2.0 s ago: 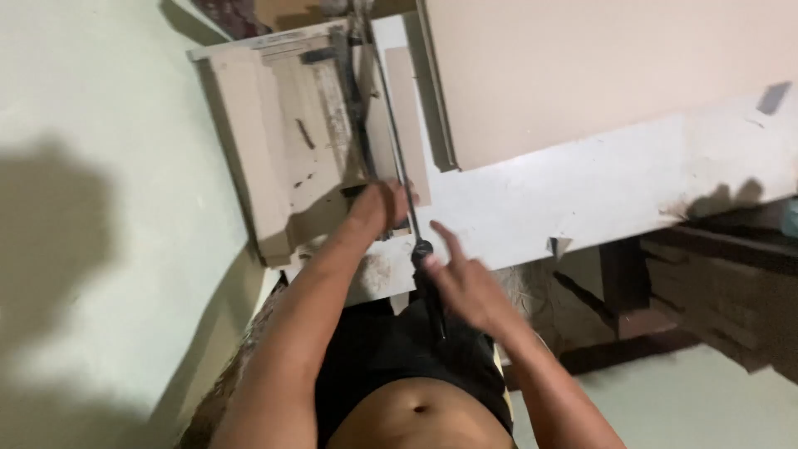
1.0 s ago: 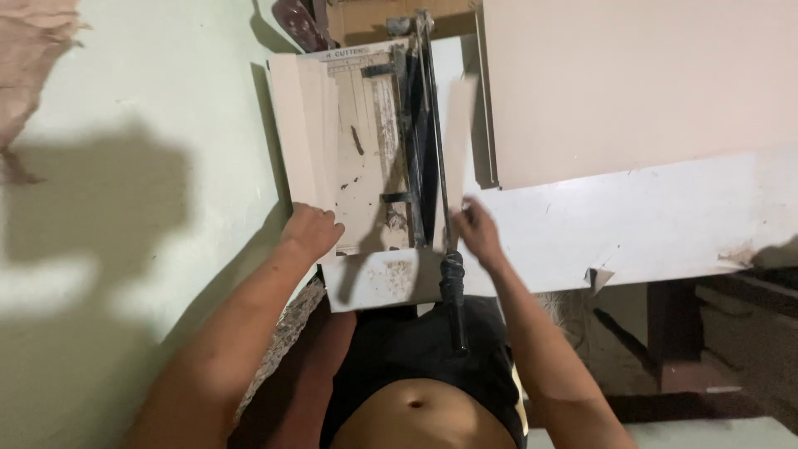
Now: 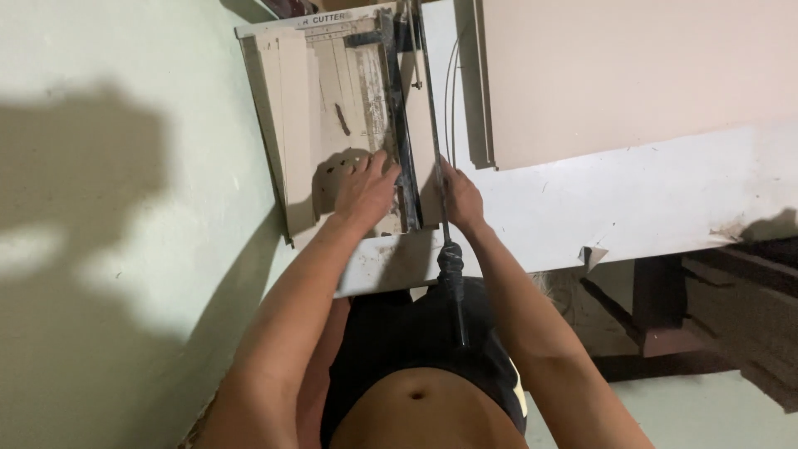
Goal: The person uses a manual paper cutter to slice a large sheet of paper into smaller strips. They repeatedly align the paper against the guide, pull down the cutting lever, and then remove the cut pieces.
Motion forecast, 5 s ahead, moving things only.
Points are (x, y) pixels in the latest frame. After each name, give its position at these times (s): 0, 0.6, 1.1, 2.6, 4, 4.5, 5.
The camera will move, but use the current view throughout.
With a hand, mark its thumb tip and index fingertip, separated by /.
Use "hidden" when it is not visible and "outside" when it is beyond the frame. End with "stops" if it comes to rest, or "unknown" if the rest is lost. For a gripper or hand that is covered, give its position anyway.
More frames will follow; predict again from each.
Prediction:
paper cutter lever with black handle: (440, 168) (440, 168) (438, 173) (440, 186) (429, 153) stops
large beige paper sheet: (661, 60) (661, 60) (661, 60) (661, 60) (661, 60) (661, 60) outside
beige paper strip: (421, 135) (417, 115) (423, 118) (295, 131) (294, 128) (292, 134) (292, 134)
left hand: (388, 194)/(396, 176) (410, 182)/(412, 127) (410, 178)/(412, 124) (336, 206)/(333, 182) (346, 207)/(292, 177) (537, 128)/(501, 108) (567, 115)/(554, 126)
right hand: (442, 183)/(440, 160) (435, 170)/(434, 169) (409, 280)/(462, 222) (441, 303)/(460, 249) (540, 319)/(561, 300) (626, 146)/(643, 138) (613, 137)/(625, 128)

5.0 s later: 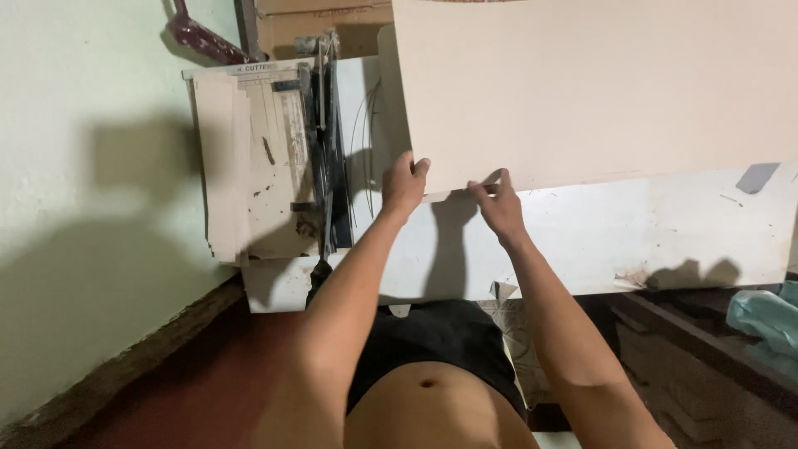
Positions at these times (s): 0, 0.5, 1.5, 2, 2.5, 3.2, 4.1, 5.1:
paper cutter lever with black handle: (327, 181) (320, 208) (328, 204) (328, 204) (328, 204) (328, 204) (299, 205) (324, 202)
large beige paper sheet: (611, 87) (591, 143) (508, 161) (521, 163) (524, 172) (488, 163) (485, 154) (485, 154)
left hand: (424, 162)/(421, 170) (324, 262)/(329, 243) (244, 267)/(238, 265) (258, 281)/(253, 276) (268, 268)/(272, 245) (313, 217)/(308, 167) (302, 209)/(308, 164) (255, 229)/(261, 225)
right hand: (472, 183)/(491, 177) (484, 240)/(490, 244) (326, 256)/(335, 245) (352, 243)/(355, 240) (392, 257)/(406, 261) (373, 230)/(378, 228) (273, 304)/(325, 268) (401, 243)/(412, 241)

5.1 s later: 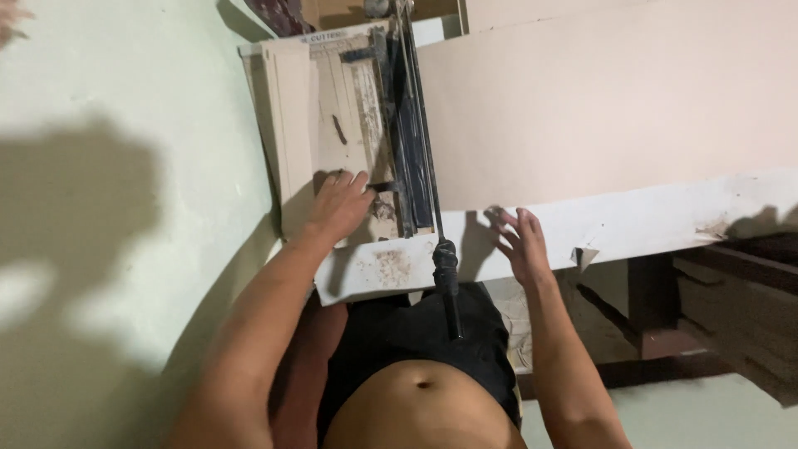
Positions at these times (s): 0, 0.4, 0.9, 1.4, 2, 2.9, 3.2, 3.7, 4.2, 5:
large beige paper sheet: (621, 102) (615, 126) (605, 113) (610, 103) (610, 103) (610, 103) (610, 103) (610, 103) (610, 136) (593, 110)
beige paper strip: hidden hidden hidden hidden (406, 121) (412, 127) (342, 134) (293, 127) stops
left hand: (361, 207)/(363, 202) (382, 180)/(387, 165) (399, 178)/(395, 149) (401, 188)/(399, 138) (402, 189)/(403, 133) (411, 191)/(425, 159) (385, 224)/(380, 231) (323, 188)/(274, 146) (326, 181)/(293, 144) (400, 185)/(403, 133)
right hand: (521, 207)/(518, 207) (510, 221)/(517, 223) (487, 210)/(494, 214) (471, 201)/(466, 214) (430, 279)/(441, 236) (428, 284)/(464, 231) (503, 220)/(521, 216) (527, 209)/(531, 209) (498, 224)/(500, 227) (408, 279)/(459, 231)

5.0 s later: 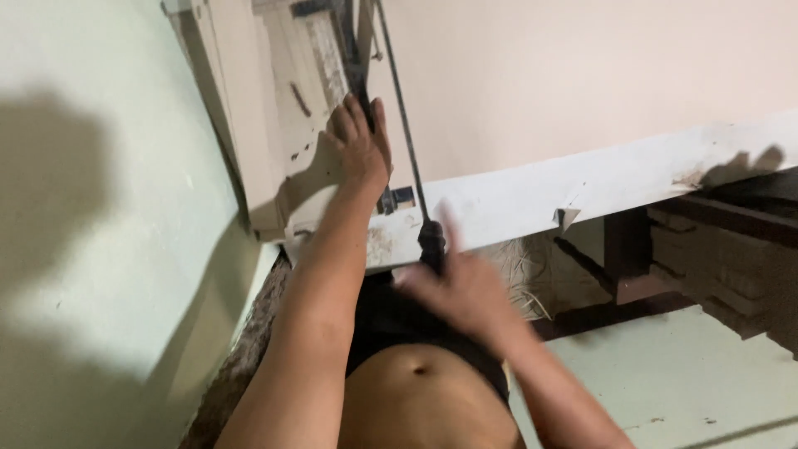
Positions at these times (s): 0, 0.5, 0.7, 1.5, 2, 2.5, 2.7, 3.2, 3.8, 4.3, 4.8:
large beige paper sheet: (592, 69) (592, 69) (592, 69) (589, 92) (576, 79) (605, 71) (605, 71) (605, 71) (581, 99) (579, 85) (591, 74)
beige paper strip: hidden (387, 93) (384, 111) (248, 108) (248, 108) (248, 108) (248, 108) hidden hidden hidden hidden
beige paper strip: hidden hidden hidden hidden hidden (388, 90) (388, 90) (264, 108) (247, 101) stops
left hand: (377, 162)/(376, 102) (397, 163)/(391, 129) (409, 181)/(403, 190) (359, 181)/(366, 152) (387, 168)/(377, 104) (390, 168)/(381, 103) (392, 152)/(401, 114) (294, 176)/(298, 175) (282, 135)/(213, 110) (400, 170)/(380, 98) (382, 169)/(379, 103)
right hand: (397, 273)/(447, 213) (422, 282)/(463, 220) (456, 256)/(456, 222) (486, 185)/(482, 190) (478, 165)/(472, 177) (422, 248)/(434, 210) (422, 280)/(462, 223) (499, 182)/(510, 186) (486, 197)/(487, 201) (482, 169)/(473, 182) (426, 267)/(437, 219)

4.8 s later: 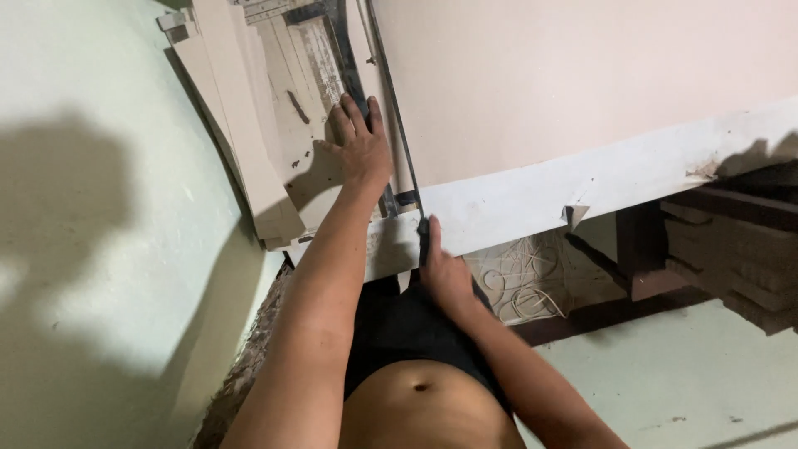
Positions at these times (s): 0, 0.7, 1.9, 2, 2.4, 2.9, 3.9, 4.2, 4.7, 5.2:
paper cutter lever with black handle: (405, 143) (409, 147) (409, 147) (409, 147) (403, 140) (407, 148) (407, 148) (407, 148) (404, 151) (420, 157)
large beige paper sheet: (589, 69) (589, 69) (589, 69) (589, 69) (589, 69) (589, 69) (572, 94) (566, 70) (540, 72) (540, 72)
beige paper strip: (379, 94) (294, 125) (246, 110) (246, 110) (246, 110) (246, 110) hidden hidden hidden hidden
beige paper strip: hidden hidden hidden hidden (378, 93) (370, 138) (241, 119) stops
left hand: (378, 170)/(373, 103) (341, 200)/(337, 208) (381, 171)/(369, 103) (380, 172)/(370, 102) (380, 165)/(368, 102) (392, 221)/(392, 224) (362, 194)/(360, 161) (392, 182)/(377, 117) (375, 180)/(372, 113) (415, 176)/(413, 172)
right hand: (426, 268)/(436, 218) (497, 195)/(500, 189) (455, 182)/(454, 197) (458, 180)/(455, 191) (419, 250)/(435, 211) (435, 135)/(421, 133) (480, 190)/(479, 199) (474, 175)/(470, 182) (406, 278)/(433, 221) (440, 260)/(453, 222)

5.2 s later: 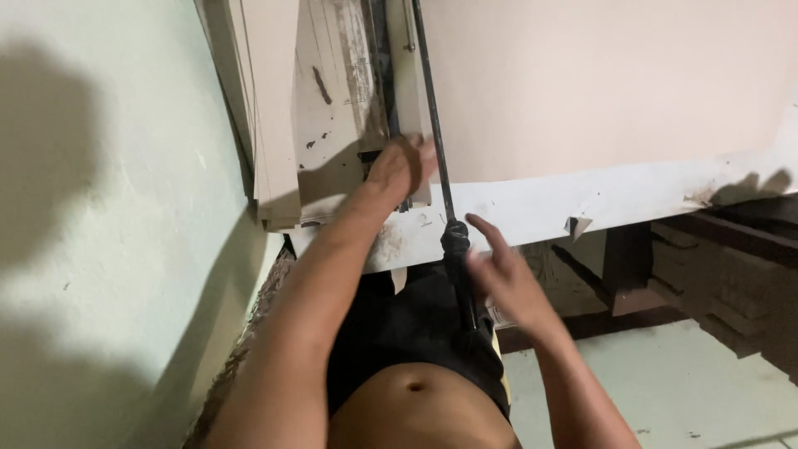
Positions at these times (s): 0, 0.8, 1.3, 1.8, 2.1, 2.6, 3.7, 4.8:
paper cutter lever with black handle: (440, 150) (440, 150) (438, 151) (439, 152) (439, 152) (439, 152) (437, 153) (433, 134)
large beige paper sheet: (608, 77) (571, 83) (571, 89) (571, 89) (585, 92) (569, 90) (578, 70) (578, 70)
beige paper strip: (414, 106) (269, 105) (269, 105) (269, 105) hidden hidden hidden hidden
beige paper strip: hidden hidden hidden (408, 101) (331, 113) (333, 99) stops
beige paper strip: hidden hidden hidden hidden hidden hidden (405, 99) (268, 79)
left hand: (431, 168)/(429, 164) (401, 163)/(396, 105) (393, 158)/(399, 87) (383, 119)/(414, 113) (342, 187)/(333, 185) (417, 163)/(401, 91) (425, 184)/(422, 192) (287, 60)/(200, 19)
right hand: (468, 253)/(475, 218) (483, 166)/(475, 176) (422, 268)/(461, 204) (466, 252)/(477, 211) (521, 157)/(513, 170) (479, 163)/(471, 181) (452, 270)/(473, 220) (444, 166)/(435, 151)

